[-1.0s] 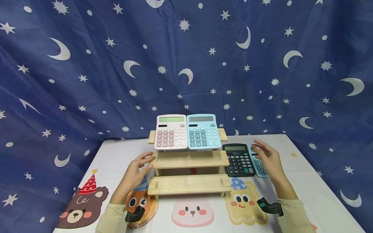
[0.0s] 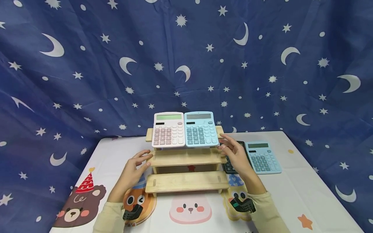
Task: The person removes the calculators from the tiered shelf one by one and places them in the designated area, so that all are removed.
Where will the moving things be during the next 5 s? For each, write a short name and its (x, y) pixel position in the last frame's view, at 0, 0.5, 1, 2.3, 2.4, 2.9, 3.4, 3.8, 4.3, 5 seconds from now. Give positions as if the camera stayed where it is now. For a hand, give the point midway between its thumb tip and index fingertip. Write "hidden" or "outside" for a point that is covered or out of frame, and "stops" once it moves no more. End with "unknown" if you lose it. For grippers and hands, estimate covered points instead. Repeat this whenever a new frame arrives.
light blue calculator: (201, 129) (201, 129) (201, 129) (208, 129) (209, 128) (210, 127) (212, 126) (215, 126) (217, 128) (228, 137)
right hand: (220, 139) (216, 139) (215, 138) (222, 138) (223, 137) (225, 137) (227, 136) (230, 136) (234, 138) (245, 147)

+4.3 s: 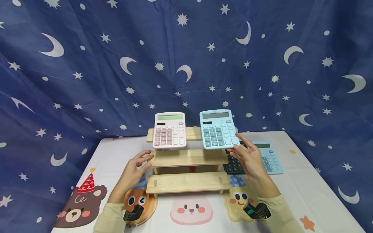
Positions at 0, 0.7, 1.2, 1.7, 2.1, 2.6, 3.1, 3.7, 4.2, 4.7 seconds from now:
light blue calculator: (219, 129) (229, 138) (236, 144) (239, 150) (245, 153) (248, 158) (250, 166) (250, 175) (248, 181) (247, 183)
right hand: (235, 139) (247, 148) (253, 155) (257, 161) (263, 165) (267, 170) (269, 177) (266, 185) (265, 189) (263, 191)

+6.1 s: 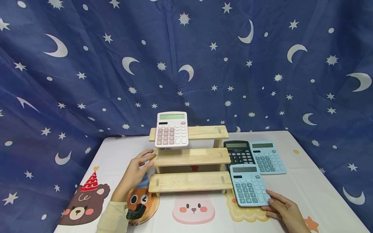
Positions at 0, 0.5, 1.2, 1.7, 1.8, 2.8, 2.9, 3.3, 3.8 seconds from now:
right hand: (267, 195) (269, 195) (270, 188) (262, 176) (259, 174) (224, 159) (222, 159) (211, 156) (199, 150)

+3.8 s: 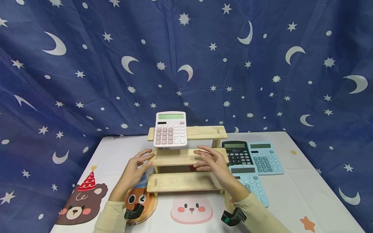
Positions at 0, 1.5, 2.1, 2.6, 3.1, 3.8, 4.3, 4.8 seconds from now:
pink and white calculator: (170, 129) (170, 129) (171, 129) (172, 130) (176, 132) (181, 135) (186, 138) (192, 141)
right hand: (198, 150) (184, 137) (185, 137) (186, 138) (191, 140) (196, 144) (202, 147) (209, 151)

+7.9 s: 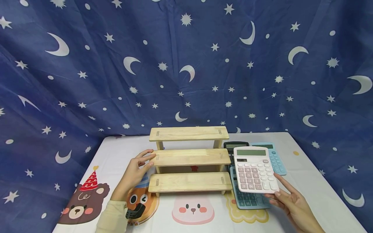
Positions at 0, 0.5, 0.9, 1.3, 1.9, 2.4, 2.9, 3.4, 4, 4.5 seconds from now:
pink and white calculator: (255, 170) (269, 174) (277, 178) (282, 180) (284, 184) (283, 186) stops
right hand: (274, 182) (288, 185) (294, 188) (301, 191) (303, 197) stops

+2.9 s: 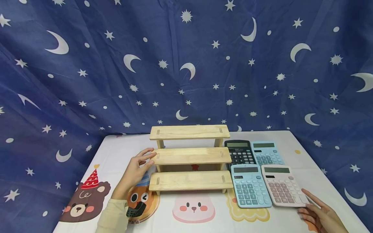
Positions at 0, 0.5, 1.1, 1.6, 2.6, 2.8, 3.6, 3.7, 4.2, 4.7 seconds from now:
right hand: (304, 198) (305, 197) (305, 198) (303, 198) (302, 196) (304, 197) (304, 198) (304, 198) (305, 193) (308, 188)

